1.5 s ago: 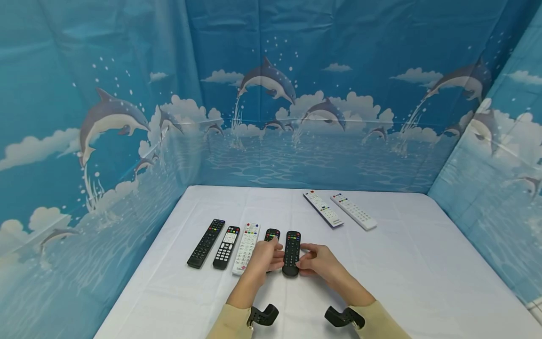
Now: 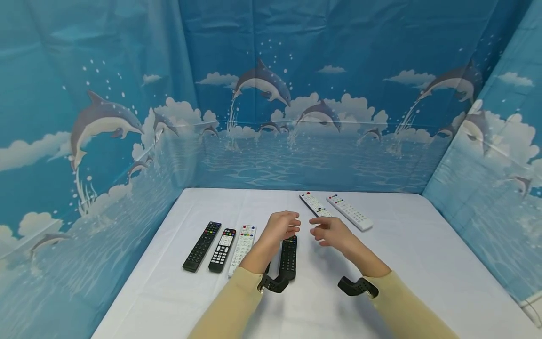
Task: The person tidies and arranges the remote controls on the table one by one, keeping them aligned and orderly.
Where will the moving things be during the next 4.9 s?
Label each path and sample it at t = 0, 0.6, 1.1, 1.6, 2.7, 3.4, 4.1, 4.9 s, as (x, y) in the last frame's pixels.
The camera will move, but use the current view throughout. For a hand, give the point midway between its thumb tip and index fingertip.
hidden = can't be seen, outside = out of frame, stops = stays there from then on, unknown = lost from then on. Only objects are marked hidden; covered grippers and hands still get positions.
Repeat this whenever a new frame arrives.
white remote with dark purple edges: (317, 207) (317, 207) (317, 207) (320, 211) (320, 215) (316, 213) (317, 222) (315, 251)
left hand: (306, 214) (314, 208) (317, 210) (319, 210) (324, 218) (320, 218) (320, 226) (318, 251)
right hand: (318, 226) (334, 199) (340, 203) (338, 208) (333, 215) (330, 215) (330, 224) (331, 253)

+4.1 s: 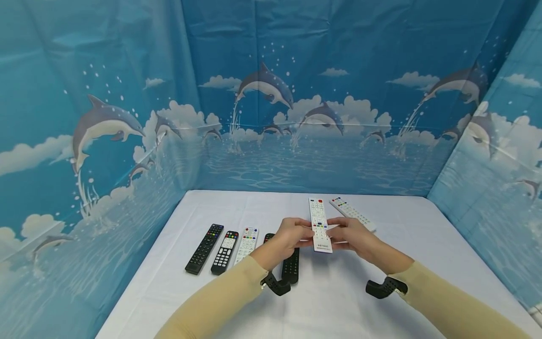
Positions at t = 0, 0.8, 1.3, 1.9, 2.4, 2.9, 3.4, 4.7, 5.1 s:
white remote with dark purple edges: (320, 225) (319, 254) (316, 262) stops
left hand: (323, 229) (321, 255) (321, 262) (321, 262) (321, 251) (338, 218) (341, 206) (349, 217) (349, 217)
right hand: (334, 227) (334, 256) (333, 266) (334, 267) (337, 261) (355, 219) (370, 200) (365, 215) (362, 216)

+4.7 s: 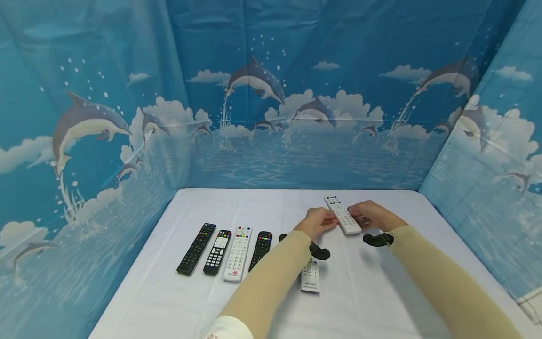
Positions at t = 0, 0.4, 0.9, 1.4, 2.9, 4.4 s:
all-white remote with colored buttons: (342, 215) (340, 215) (340, 213) (340, 209) (335, 239) (332, 268)
left hand: (342, 213) (342, 213) (343, 212) (344, 208) (340, 236) (340, 261)
right hand: (358, 211) (355, 212) (356, 209) (356, 205) (356, 232) (352, 259)

